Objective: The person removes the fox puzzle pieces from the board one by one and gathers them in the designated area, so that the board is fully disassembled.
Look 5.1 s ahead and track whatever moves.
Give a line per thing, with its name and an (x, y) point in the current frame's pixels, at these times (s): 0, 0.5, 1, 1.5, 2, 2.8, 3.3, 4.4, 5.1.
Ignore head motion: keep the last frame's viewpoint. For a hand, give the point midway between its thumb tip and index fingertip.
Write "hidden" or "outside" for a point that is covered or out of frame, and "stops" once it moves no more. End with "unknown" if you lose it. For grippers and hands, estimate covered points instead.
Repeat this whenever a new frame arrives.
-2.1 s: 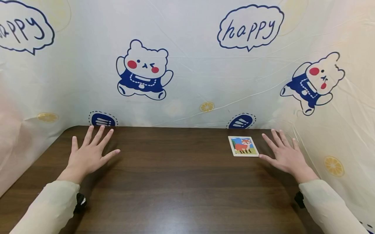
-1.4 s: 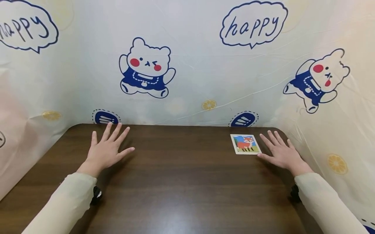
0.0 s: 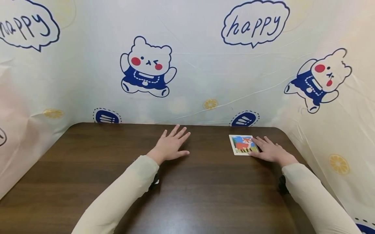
square wooden fox puzzle board: hidden hidden hidden (224, 152) (218, 154) (209, 159) (203, 163) (190, 179) (186, 185)
blue and green sky corner puzzle piece: hidden hidden hidden (217, 145) (211, 148) (201, 152) (196, 156) (182, 170) (177, 176)
blue puzzle piece with fox ear: hidden hidden hidden (223, 145) (217, 148) (208, 152) (203, 156) (190, 170) (186, 175)
fox face corner puzzle piece: hidden hidden hidden (229, 146) (224, 148) (215, 153) (210, 157) (197, 170) (193, 175)
green and orange fox tail puzzle piece: hidden hidden hidden (218, 152) (211, 154) (202, 159) (196, 163) (182, 178) (177, 185)

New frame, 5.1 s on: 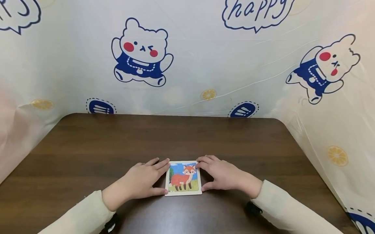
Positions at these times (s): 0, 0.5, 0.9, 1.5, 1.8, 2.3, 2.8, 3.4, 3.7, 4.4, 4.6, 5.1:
blue and green sky corner puzzle piece: (175, 169) (175, 168) (175, 168) (175, 168) (175, 168) (175, 168) (175, 168) (174, 168) (174, 167) (174, 166) (174, 166) (183, 164)
right hand: (192, 178) (184, 170) (171, 170) (168, 170) (169, 170) (169, 170) (168, 170) (168, 170) (168, 169) (166, 165) (167, 164) (176, 162)

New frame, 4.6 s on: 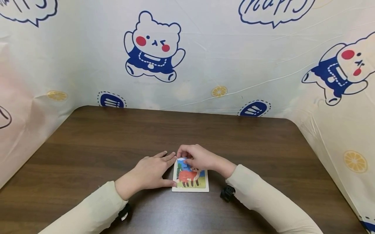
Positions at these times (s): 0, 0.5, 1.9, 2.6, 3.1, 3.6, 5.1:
blue and green sky corner puzzle piece: (182, 162) (191, 162) (216, 157) stops
right hand: (175, 160) (184, 159) (210, 155) (209, 151) (192, 158) (183, 165) (182, 166)

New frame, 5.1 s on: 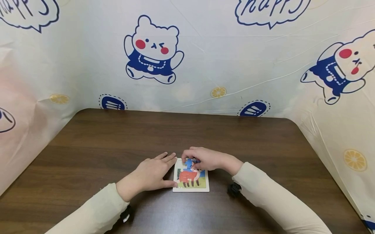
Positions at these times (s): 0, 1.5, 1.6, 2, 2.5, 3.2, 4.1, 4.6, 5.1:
blue puzzle piece with fox ear: (190, 164) (208, 160) (210, 159) (219, 159) (227, 158) stops
right hand: (182, 166) (201, 160) (203, 159) (213, 158) (220, 157) (221, 155) (216, 155) (199, 160) (191, 168)

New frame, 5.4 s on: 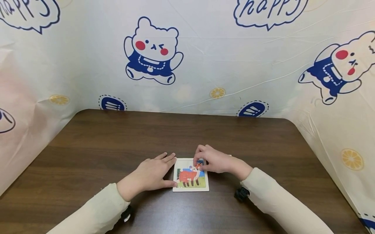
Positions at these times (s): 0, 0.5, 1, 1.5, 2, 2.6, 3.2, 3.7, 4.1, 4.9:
fox face corner puzzle piece: (200, 164) (199, 163) (199, 163) (203, 164) (211, 164) (224, 162) (240, 159) stops
right hand: (191, 169) (190, 165) (192, 162) (196, 162) (205, 161) (217, 159) (233, 157) (235, 156) (235, 156) (213, 154)

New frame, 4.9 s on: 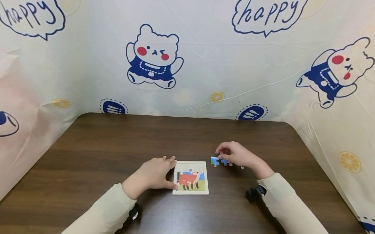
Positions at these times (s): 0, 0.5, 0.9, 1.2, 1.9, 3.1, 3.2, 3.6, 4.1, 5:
green and orange fox tail puzzle piece: (182, 177) (182, 177) (182, 177) (182, 177) (183, 177) (199, 174) (201, 174) (209, 173) (218, 172) (218, 172)
right hand: (212, 157) (186, 165) (179, 174) (180, 175) (179, 174) (195, 171) (197, 171) (206, 170) (214, 169) (211, 167)

